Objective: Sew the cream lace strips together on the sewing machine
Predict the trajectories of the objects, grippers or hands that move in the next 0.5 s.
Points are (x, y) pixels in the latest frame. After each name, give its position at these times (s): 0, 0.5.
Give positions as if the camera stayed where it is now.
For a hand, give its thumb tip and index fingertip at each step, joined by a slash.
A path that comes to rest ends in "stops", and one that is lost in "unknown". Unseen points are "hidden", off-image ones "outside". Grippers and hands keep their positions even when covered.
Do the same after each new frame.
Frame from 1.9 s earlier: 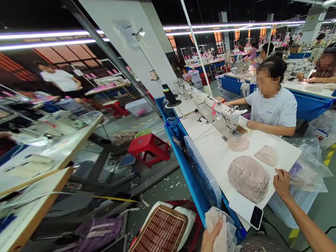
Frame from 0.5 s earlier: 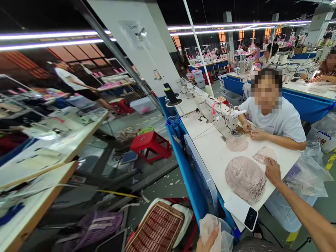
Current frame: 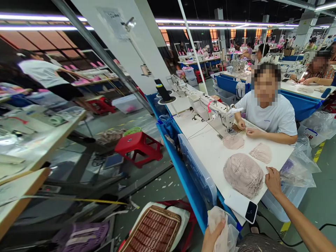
bunch of sheer white mesh with cream strips: (222, 228) (226, 216)
left hand: (224, 217)/(224, 219) (229, 197)/(229, 192)
right hand: (265, 171)/(265, 167) (234, 197)/(231, 192)

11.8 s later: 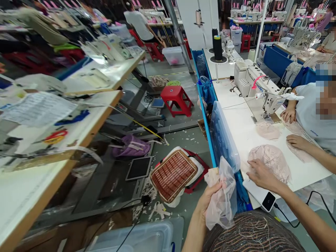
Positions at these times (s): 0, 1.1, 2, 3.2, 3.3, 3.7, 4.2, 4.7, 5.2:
bunch of sheer white mesh with cream strips: (220, 195) (251, 196) (255, 198) (273, 193) (274, 191) (283, 189) (271, 175) (276, 190) (256, 193)
sheer pale pink mesh piece: (247, 161) (272, 167) (272, 165) (282, 164) (282, 162) (282, 159) (283, 162) (287, 164) (276, 164)
left hand: (225, 182)/(226, 179) (265, 175)/(253, 179) (271, 176)/(264, 174) (281, 162)/(265, 168) (283, 162)/(266, 169) (285, 158)/(279, 165) (289, 163)/(275, 158) (289, 168)/(276, 172) (272, 175)/(262, 173)
right hand: (247, 171)/(244, 161) (284, 175)/(276, 177) (288, 160)/(284, 160) (305, 168)/(292, 159) (303, 166)/(292, 156) (287, 176)/(298, 153) (294, 165)/(291, 168) (293, 167)/(292, 177) (279, 164)/(280, 174)

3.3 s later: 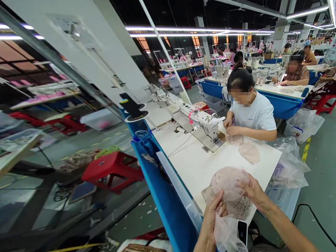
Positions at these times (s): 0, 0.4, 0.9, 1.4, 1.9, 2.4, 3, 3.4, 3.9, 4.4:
bunch of sheer white mesh with cream strips: (227, 231) (233, 221) (216, 215) (218, 235) outside outside outside outside outside outside
sheer pale pink mesh piece: (229, 185) (230, 182) (228, 186) (225, 191) (216, 198) (212, 202) (212, 195) (210, 196) (202, 209) (202, 209)
left hand: (223, 190)/(218, 205) (227, 181)/(225, 193) (224, 190)/(222, 186) (221, 199)/(219, 207) (210, 219)/(210, 218) (198, 225)/(204, 223) (166, 244)/(174, 234) (170, 243)/(178, 239) (168, 246)/(177, 239) unknown
right hand: (239, 182)/(236, 172) (239, 197)/(237, 167) (236, 184)/(236, 187) (223, 195)/(232, 203) (207, 204)/(222, 208) (199, 209)/(213, 211) (203, 193)/(214, 200) (199, 200)/(202, 198) outside outside

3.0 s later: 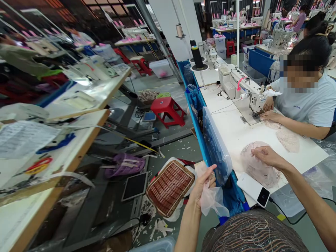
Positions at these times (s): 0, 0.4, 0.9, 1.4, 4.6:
bunch of sheer white mesh with cream strips: (211, 195) (214, 198) (219, 193) (202, 240) (194, 246)
sheer pale pink mesh piece: (251, 155) (242, 156) (238, 161) stops
right hand: (249, 149)/(251, 160) (233, 154)/(235, 154) (227, 185)/(225, 183) (216, 240)/(221, 243) (223, 187)/(235, 193)

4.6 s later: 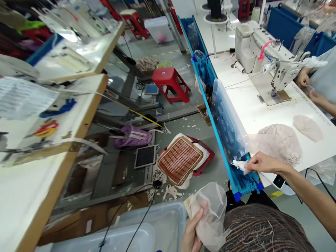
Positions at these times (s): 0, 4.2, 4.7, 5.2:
bunch of sheer white mesh with cream strips: (209, 213) hidden (207, 188) (209, 210)
folded cream lace strip: hidden (261, 145) (257, 144) (258, 160)
right hand: (241, 167)/(252, 173) (257, 151)/(258, 153) (256, 149)/(255, 152) (256, 167)/(257, 171)

